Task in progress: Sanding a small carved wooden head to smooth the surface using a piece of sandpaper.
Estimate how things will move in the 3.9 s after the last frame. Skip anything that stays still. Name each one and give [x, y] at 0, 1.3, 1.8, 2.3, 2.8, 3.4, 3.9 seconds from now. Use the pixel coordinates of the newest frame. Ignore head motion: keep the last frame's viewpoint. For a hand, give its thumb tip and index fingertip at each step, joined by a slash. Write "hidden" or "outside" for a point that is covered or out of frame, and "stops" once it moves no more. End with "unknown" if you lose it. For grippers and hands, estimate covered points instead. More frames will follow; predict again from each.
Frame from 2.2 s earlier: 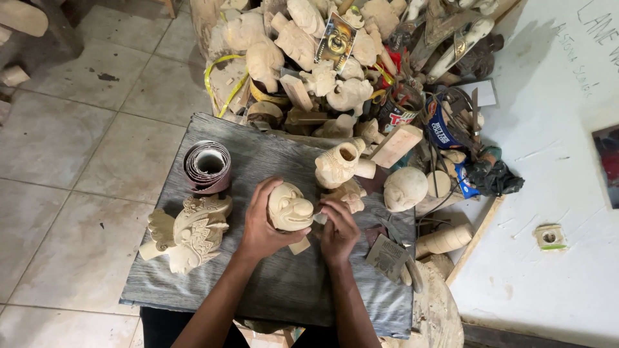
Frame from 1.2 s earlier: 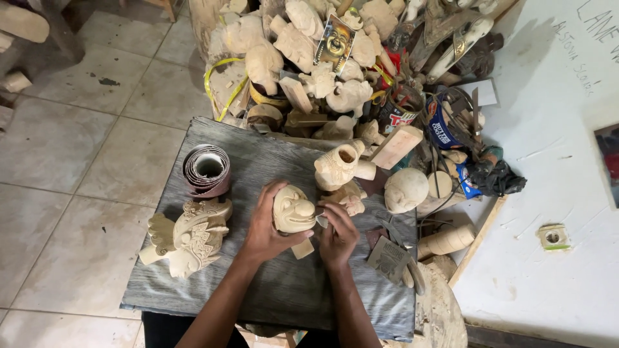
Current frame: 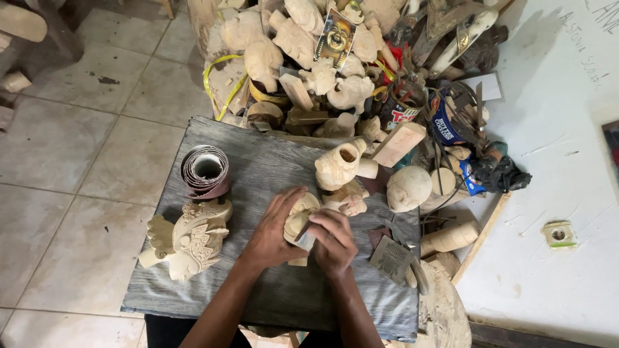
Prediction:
carved wooden head with a big nose and grin: [301, 217] [304, 219] [301, 215] [295, 210] [290, 208] [294, 207] [297, 208]
small folded piece of sandpaper: [305, 236] [314, 219] [309, 231] [310, 212] [300, 223] stops
left hand: [316, 245]/[307, 191] [317, 243]/[307, 192] [312, 242]/[303, 186] [306, 226]/[296, 187] [296, 226]/[290, 195] [302, 227]/[292, 193] [307, 229]/[297, 193]
right hand: [311, 222]/[304, 225] [321, 216]/[315, 215] [317, 222]/[310, 225] [320, 210]/[311, 208] [313, 215]/[302, 216] stops

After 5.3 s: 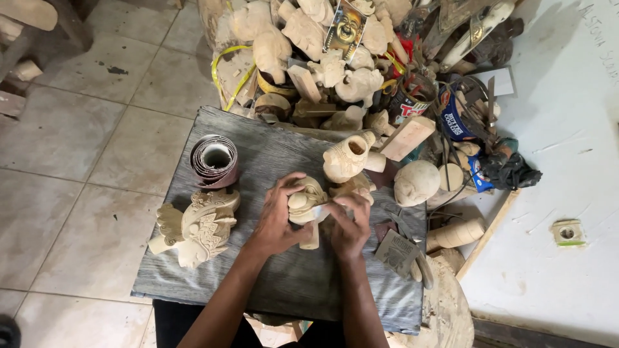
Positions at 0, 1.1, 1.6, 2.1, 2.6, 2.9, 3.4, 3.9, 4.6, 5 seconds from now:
small folded piece of sandpaper: [320, 211] [319, 207] [310, 215] [296, 228] [317, 213] [297, 234] [308, 227] [307, 224] [315, 217] [303, 228]
right hand: [330, 202]/[322, 207] [327, 200]/[321, 202] [323, 205]/[313, 209] [306, 215]/[300, 220] [328, 204]/[319, 209] [307, 216]/[299, 225] [319, 214]/[311, 222] [317, 210]/[308, 218] [322, 203]/[315, 207] [315, 212]/[306, 218]

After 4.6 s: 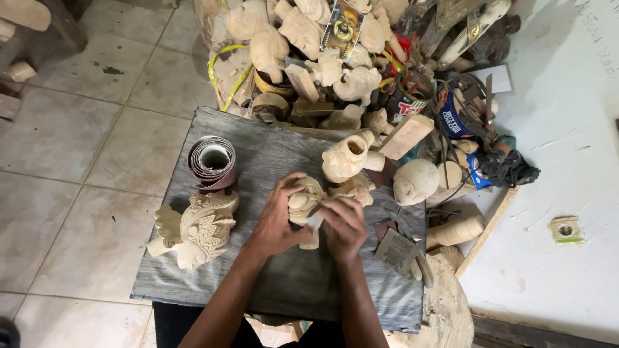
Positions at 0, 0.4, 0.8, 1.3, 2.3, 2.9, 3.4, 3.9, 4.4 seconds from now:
small folded piece of sandpaper: [315, 218] [304, 230] [306, 228] [321, 212] [304, 230] [316, 213] [304, 229] [299, 235] [317, 217]
right hand: [323, 205]/[316, 209] [315, 214]/[307, 220] [318, 214]/[308, 221] [332, 200]/[320, 205] [311, 212]/[304, 223] [325, 203]/[316, 207] [311, 212]/[304, 221] [310, 219]/[299, 226] [326, 204]/[316, 209]

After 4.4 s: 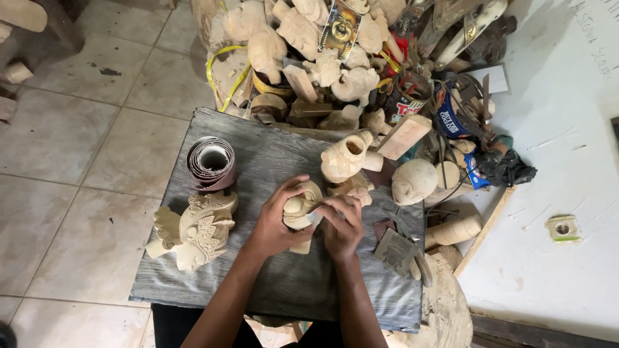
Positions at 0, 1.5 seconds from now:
small folded piece of sandpaper: [314, 217] [318, 198]

